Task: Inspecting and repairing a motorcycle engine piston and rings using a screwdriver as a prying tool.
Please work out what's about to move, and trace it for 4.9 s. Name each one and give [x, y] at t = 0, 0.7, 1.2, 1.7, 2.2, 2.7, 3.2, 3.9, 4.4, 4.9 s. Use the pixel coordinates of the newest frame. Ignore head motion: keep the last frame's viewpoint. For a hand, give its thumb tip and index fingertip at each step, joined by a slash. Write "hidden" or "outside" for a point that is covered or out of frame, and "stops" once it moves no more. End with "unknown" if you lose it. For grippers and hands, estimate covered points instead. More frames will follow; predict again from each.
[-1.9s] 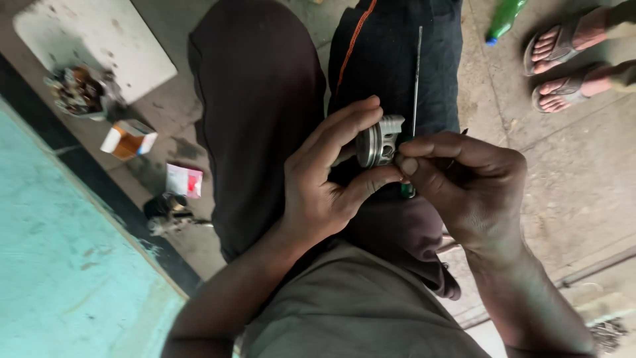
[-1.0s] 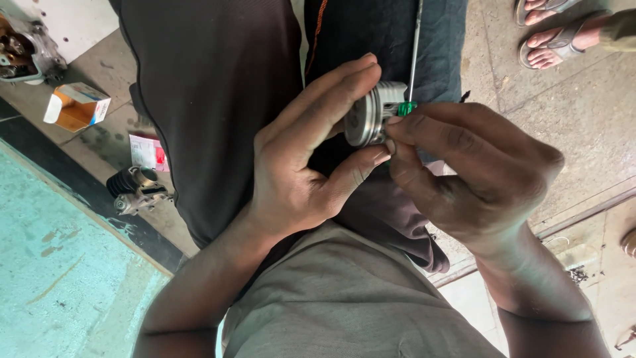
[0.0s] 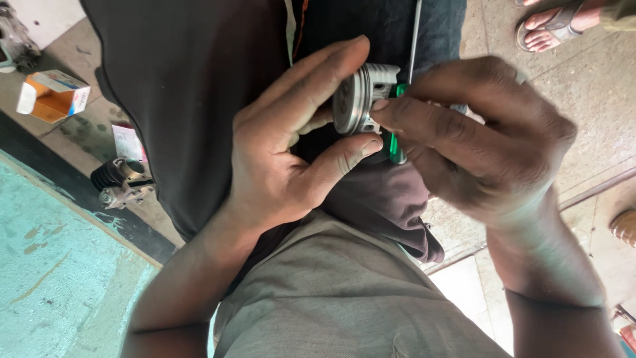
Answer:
silver engine piston: [363, 98] [360, 104] [369, 99] [369, 116] [367, 111] [365, 115] [370, 111] [358, 101] [356, 108] [366, 111]
left hand: [380, 144]/[353, 60] [380, 148]/[353, 70] [387, 133]/[368, 67] [382, 127]/[371, 95] [381, 124]/[370, 81] [376, 124]/[362, 91] [374, 114]/[369, 87] [374, 121]/[343, 62] [372, 127]/[340, 77] [375, 124]/[352, 83]
right hand: [382, 116]/[388, 102] [388, 126]/[393, 113] [407, 123]/[421, 110] [401, 132]/[431, 105] [390, 118]/[397, 107] [386, 127]/[398, 126] [383, 137]/[392, 129] [384, 129]/[396, 120] [382, 118]/[397, 114] [394, 121]/[402, 123]

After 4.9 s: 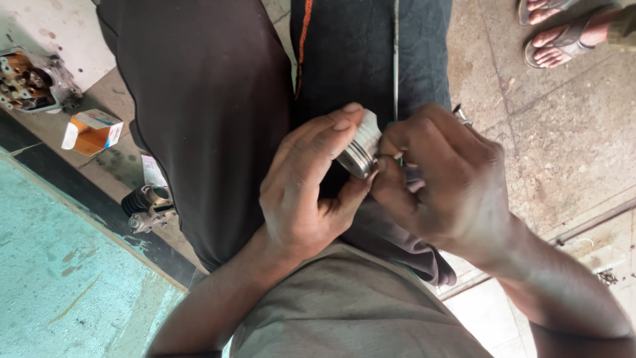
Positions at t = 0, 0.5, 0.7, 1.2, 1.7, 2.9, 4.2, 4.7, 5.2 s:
silver engine piston: [361, 145] [360, 147] [359, 147] [352, 144] [347, 145] [344, 157] [330, 152] stops
left hand: [372, 154]/[345, 125] [371, 155]/[338, 126] [372, 158]/[338, 127] [374, 164]/[336, 120] [373, 173]/[339, 117] [365, 169]/[336, 119] [351, 153]/[316, 117] [361, 162]/[317, 119] [349, 156]/[320, 118]
right hand: [391, 150]/[399, 151] [394, 156]/[397, 160] [389, 159]/[393, 164] [390, 159]/[392, 165] [450, 123]/[462, 126] [442, 123]/[442, 113] [359, 151]/[372, 158] [367, 160]/[371, 167] [360, 161]/[366, 162]

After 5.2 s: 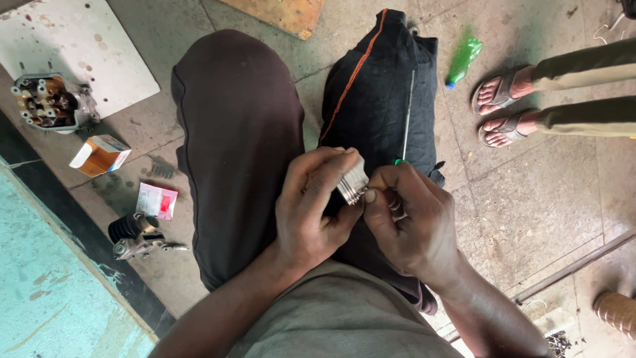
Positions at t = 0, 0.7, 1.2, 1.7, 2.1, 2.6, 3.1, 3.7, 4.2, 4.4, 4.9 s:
silver engine piston: [353, 181] [350, 185] [339, 175] [333, 168] [333, 167] [337, 166] [338, 165] [338, 165] [340, 163] [338, 163] [335, 168]
green-handled screwdriver: [406, 140] [406, 140] [406, 140] [403, 150] [404, 205] [389, 194] [386, 195] [388, 196] [385, 195] [385, 196] [383, 201]
left hand: [364, 187]/[353, 153] [353, 206]/[349, 152] [344, 191]/[337, 148] [334, 183]/[333, 144] [336, 181]/[334, 140] [338, 184]/[336, 141] [338, 179]/[338, 140] [342, 180]/[338, 141] [343, 174]/[337, 146] [342, 178]/[337, 142] [337, 180]/[332, 145]
right hand: [373, 191]/[378, 192] [367, 199]/[373, 189] [374, 188]/[383, 181] [392, 167]/[411, 141] [420, 212]/[403, 188] [422, 214]/[389, 189] [410, 221]/[386, 193] [419, 215]/[391, 190] [403, 219]/[380, 196] [402, 220]/[380, 197] [412, 219]/[387, 199]

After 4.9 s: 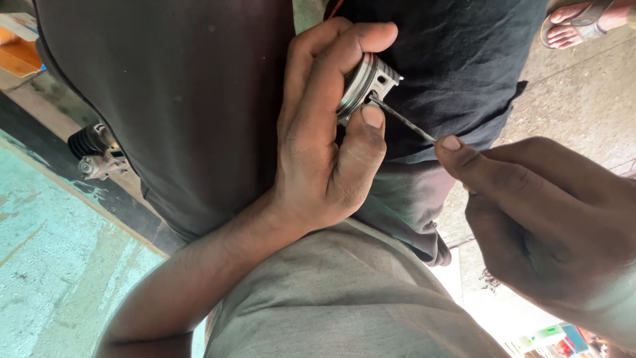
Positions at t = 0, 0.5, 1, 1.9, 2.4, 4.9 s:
silver engine piston: [370, 86] [357, 88] [342, 95] [342, 92] [339, 101] [332, 100]
green-handled screwdriver: [437, 143] [426, 134] [416, 136] [450, 96] hidden hidden
left hand: [373, 109]/[366, 39] [354, 112]/[353, 60] [345, 122]/[348, 70] [342, 108]/[348, 55] [340, 119]/[347, 72] [344, 112]/[331, 79]
right hand: [479, 173]/[448, 143] [469, 167]/[436, 134] [472, 167]/[432, 136] [511, 133]/[513, 132] unknown

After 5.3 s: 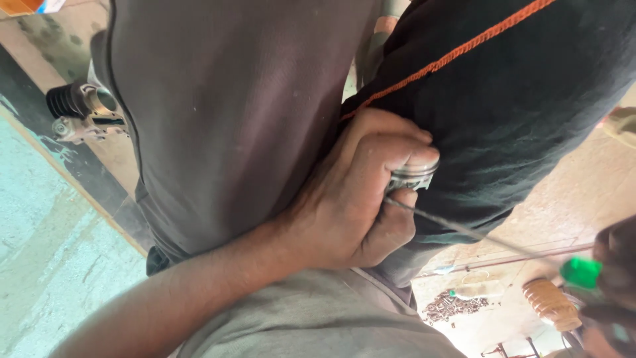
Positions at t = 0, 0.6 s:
green-handled screwdriver: [532, 255] [543, 302]
left hand: [399, 188]/[423, 154] [424, 192]/[434, 153]
right hand: [597, 236]/[601, 230] [443, 190]/[442, 184]

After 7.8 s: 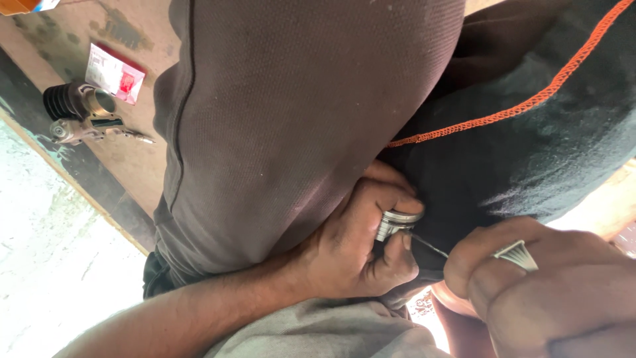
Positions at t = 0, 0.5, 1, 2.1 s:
silver engine piston: [397, 223] [399, 212] [422, 215] [416, 205]
green-handled screwdriver: [437, 251] [456, 275] [470, 292] [413, 271]
left hand: [415, 233]/[405, 206] [410, 235]/[404, 196] [421, 236]/[419, 202] [411, 226]/[411, 192]

